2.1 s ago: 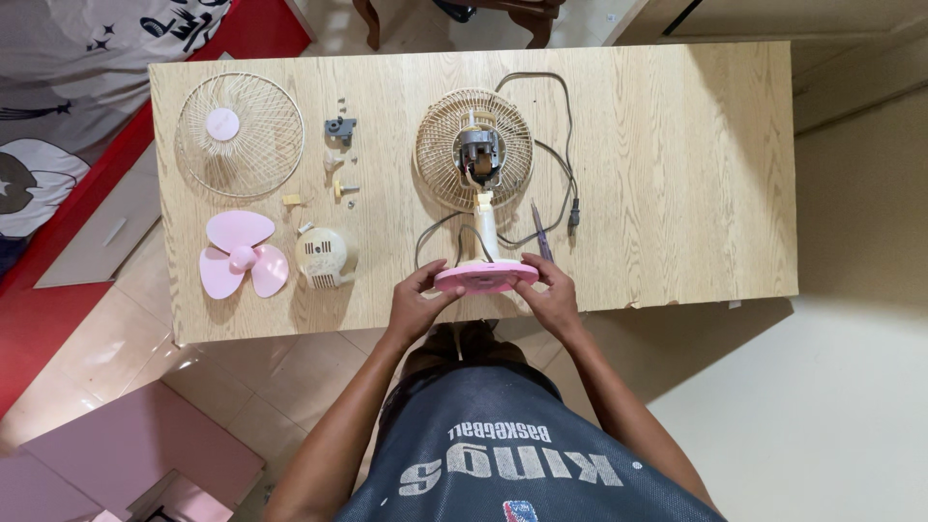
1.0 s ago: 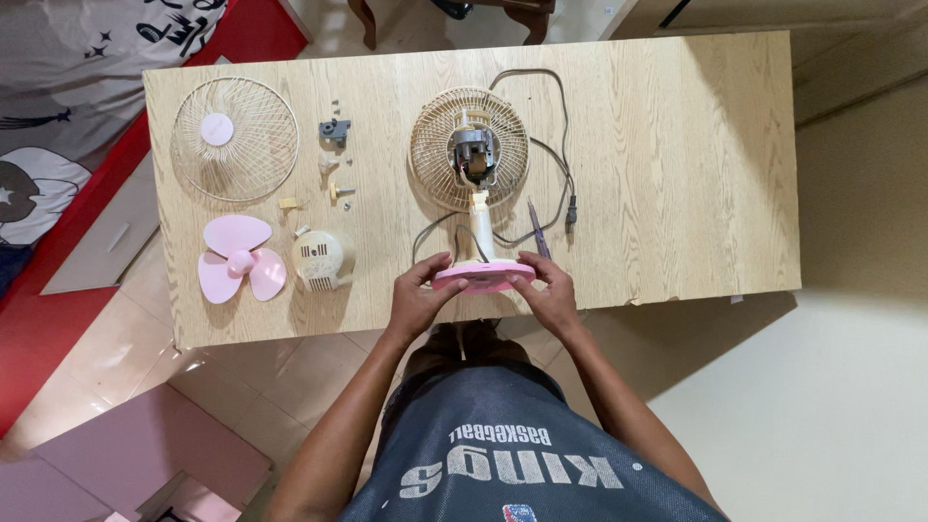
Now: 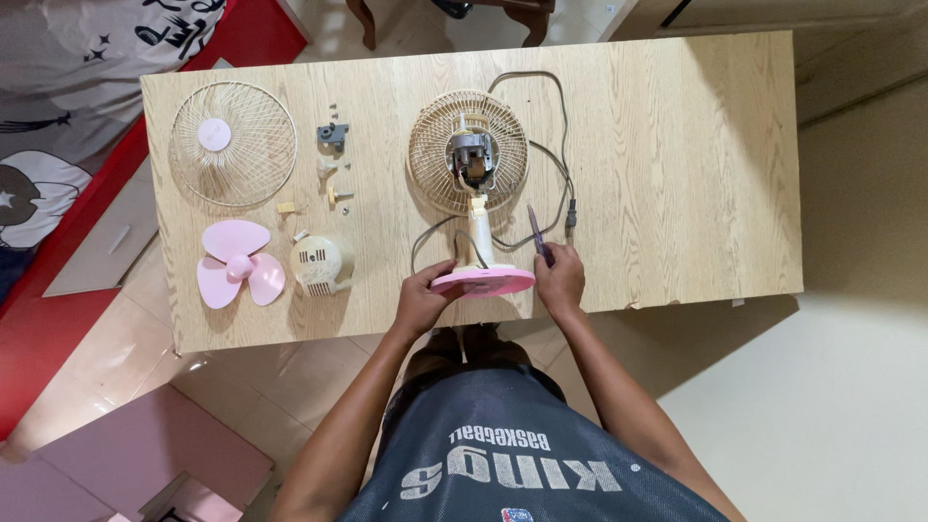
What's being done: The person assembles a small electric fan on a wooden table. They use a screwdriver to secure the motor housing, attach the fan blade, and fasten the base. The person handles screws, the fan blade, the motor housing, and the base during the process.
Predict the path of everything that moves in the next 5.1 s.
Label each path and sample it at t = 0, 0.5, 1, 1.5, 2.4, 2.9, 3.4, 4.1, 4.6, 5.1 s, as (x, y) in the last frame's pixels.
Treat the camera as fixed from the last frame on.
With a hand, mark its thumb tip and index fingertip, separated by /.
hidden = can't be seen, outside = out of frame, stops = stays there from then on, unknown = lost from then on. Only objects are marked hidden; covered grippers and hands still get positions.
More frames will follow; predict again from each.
purple-handled screwdriver: (538, 238) (537, 238) (536, 237) (543, 245) (555, 258) (567, 262) (515, 312) (503, 315) (499, 313) (496, 309)
left hand: (467, 288)/(455, 262) (468, 286)/(463, 265) (467, 275)/(467, 265) (474, 245)/(469, 248) (467, 246)/(470, 231) (458, 244)/(460, 239) stops
right hand: (538, 255)/(546, 246) (537, 256)/(544, 247) (533, 260)/(543, 247) (535, 258)/(541, 258) (538, 256)/(547, 248) (575, 290)/(578, 266) (532, 339)/(526, 315) (517, 342)/(513, 317) (508, 326)/(518, 330) (502, 317)/(516, 328)

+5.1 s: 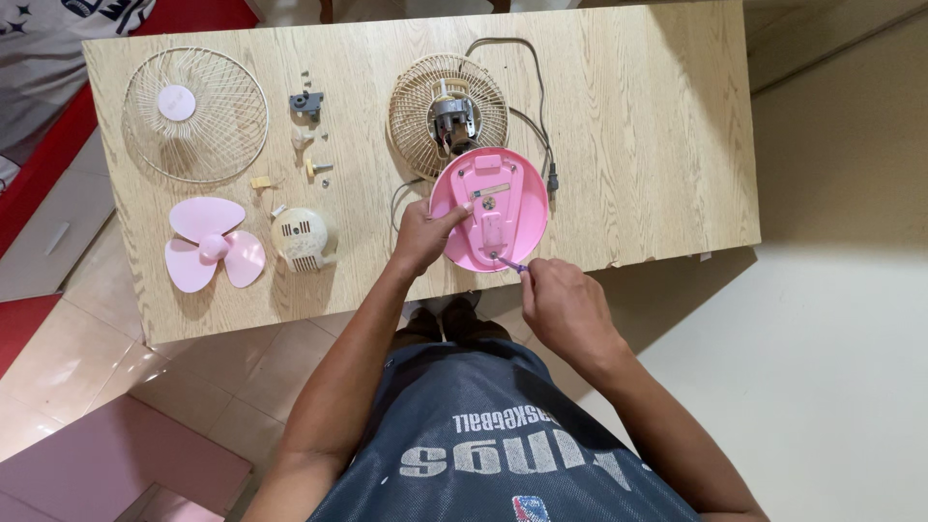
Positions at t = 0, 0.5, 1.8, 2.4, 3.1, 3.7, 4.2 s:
right hand: (523, 274)/(536, 285) (525, 275)/(537, 294) (512, 284)/(524, 293) (516, 281)/(525, 279) (514, 273)/(528, 269) stops

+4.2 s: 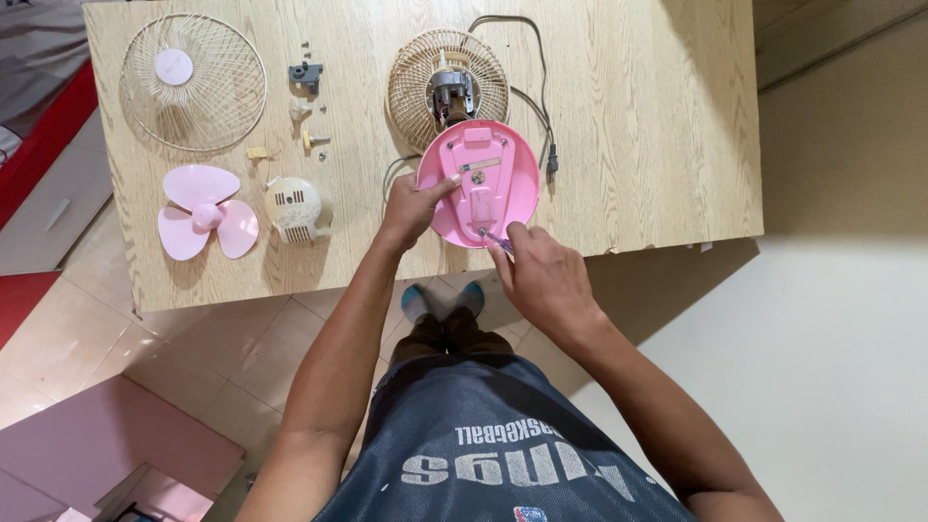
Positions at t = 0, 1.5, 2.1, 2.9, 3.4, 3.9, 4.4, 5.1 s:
purple-handled screwdriver: (502, 244) (495, 239) (492, 235) (564, 222) (549, 211) (551, 211) (567, 218) (567, 218)
right hand: (496, 249)/(517, 248) (508, 252)/(508, 245) (511, 257)/(508, 247) (559, 237)/(564, 229) (542, 222)/(548, 213) (539, 222)/(553, 212) (540, 223)/(540, 212) (484, 244)/(489, 241)

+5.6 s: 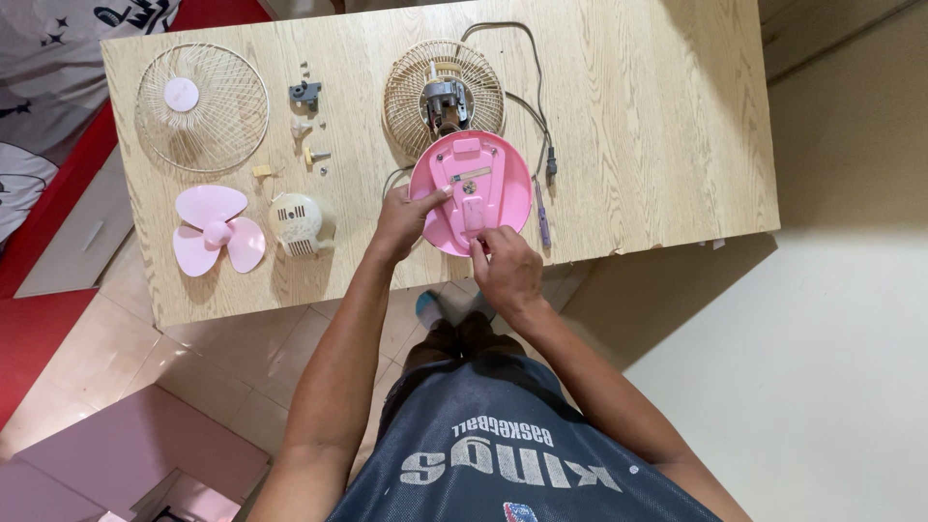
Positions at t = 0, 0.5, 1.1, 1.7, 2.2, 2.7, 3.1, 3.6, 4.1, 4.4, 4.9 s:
fan body with pink base: (458, 148) (457, 147) (458, 148) (458, 140) (458, 131) (456, 129) (457, 132) (454, 136) (449, 139) (451, 150) (451, 150)
small metal screw: hidden hidden hidden hidden (477, 224) (477, 222) (480, 222) (491, 225) (492, 229) (499, 229) (484, 238)
left hand: (448, 192)/(449, 188) (447, 192)/(449, 187) (448, 193)/(448, 189) (449, 184)/(449, 178) (446, 173)/(448, 167) (446, 173)/(448, 167) (445, 177)/(445, 170) (445, 207)/(445, 197) (440, 222)/(439, 199) (423, 221)/(396, 193) (477, 251)/(479, 238)
right hand: (472, 242)/(478, 239) (472, 241)/(480, 238) (473, 245)/(479, 241) (470, 231)/(476, 229) (471, 226)/(479, 219) (472, 224)/(477, 220) (480, 225)/(486, 220) (491, 228)/(494, 226) (494, 233)/(495, 230) (505, 233)/(503, 229) (494, 242)/(492, 236)

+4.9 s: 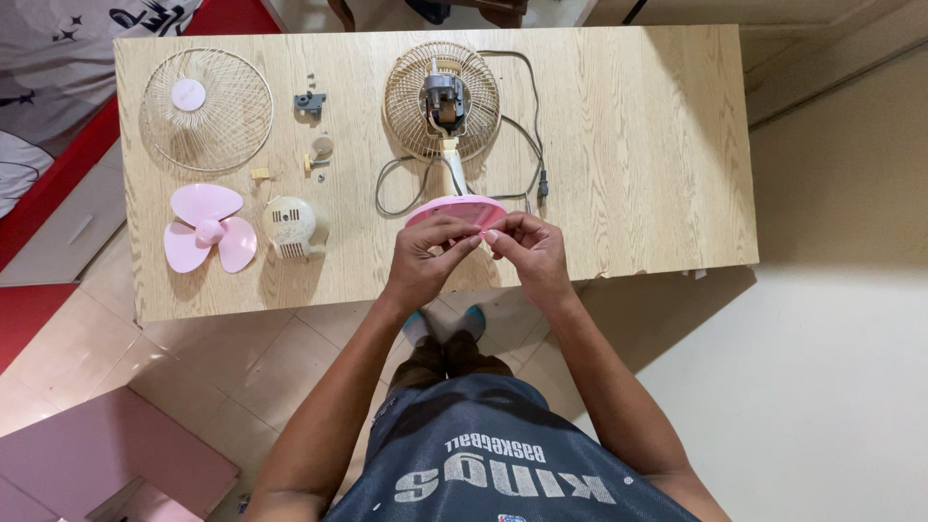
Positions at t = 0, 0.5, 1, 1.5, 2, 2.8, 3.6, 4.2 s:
small metal screw: (483, 233) (483, 230) (480, 228) (513, 214) (590, 193) (637, 131) (632, 126) (627, 126)
left hand: (476, 242)/(479, 230) (475, 237)/(478, 230) (471, 235)/(476, 226) (510, 215)/(512, 208) (607, 184)/(606, 183) (663, 112)/(658, 114) (652, 112)/(649, 111) (648, 112)/(646, 109)
right hand: (493, 236)/(491, 231) (494, 235)/(486, 226) (491, 234)/(485, 223) (527, 219)/(521, 210) (623, 187)/(616, 181) (674, 114)/(669, 114) (663, 107)/(662, 107) (662, 106)/(659, 107)

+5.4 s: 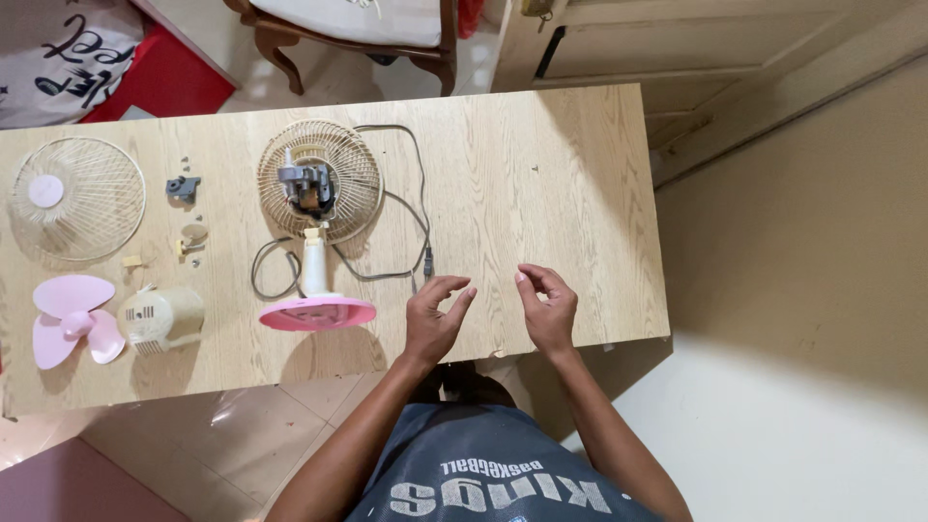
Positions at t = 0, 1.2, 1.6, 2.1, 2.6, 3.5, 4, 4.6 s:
fan body with pink base: (313, 236) (313, 236) (296, 242) (295, 240) (290, 240) stops
left hand: (472, 291)/(468, 281) (253, 339)/(230, 313) (283, 324)/(270, 302) (282, 322)/(277, 308) (274, 313)/(275, 303) (258, 280)/(263, 276) stops
right hand: (521, 275)/(521, 267) (328, 325)/(345, 301) (332, 313)/(343, 295) (331, 310)/(345, 292) (319, 298)/(334, 284) (315, 263)/(328, 257) (398, 304)/(413, 294) (398, 309)/(409, 303)

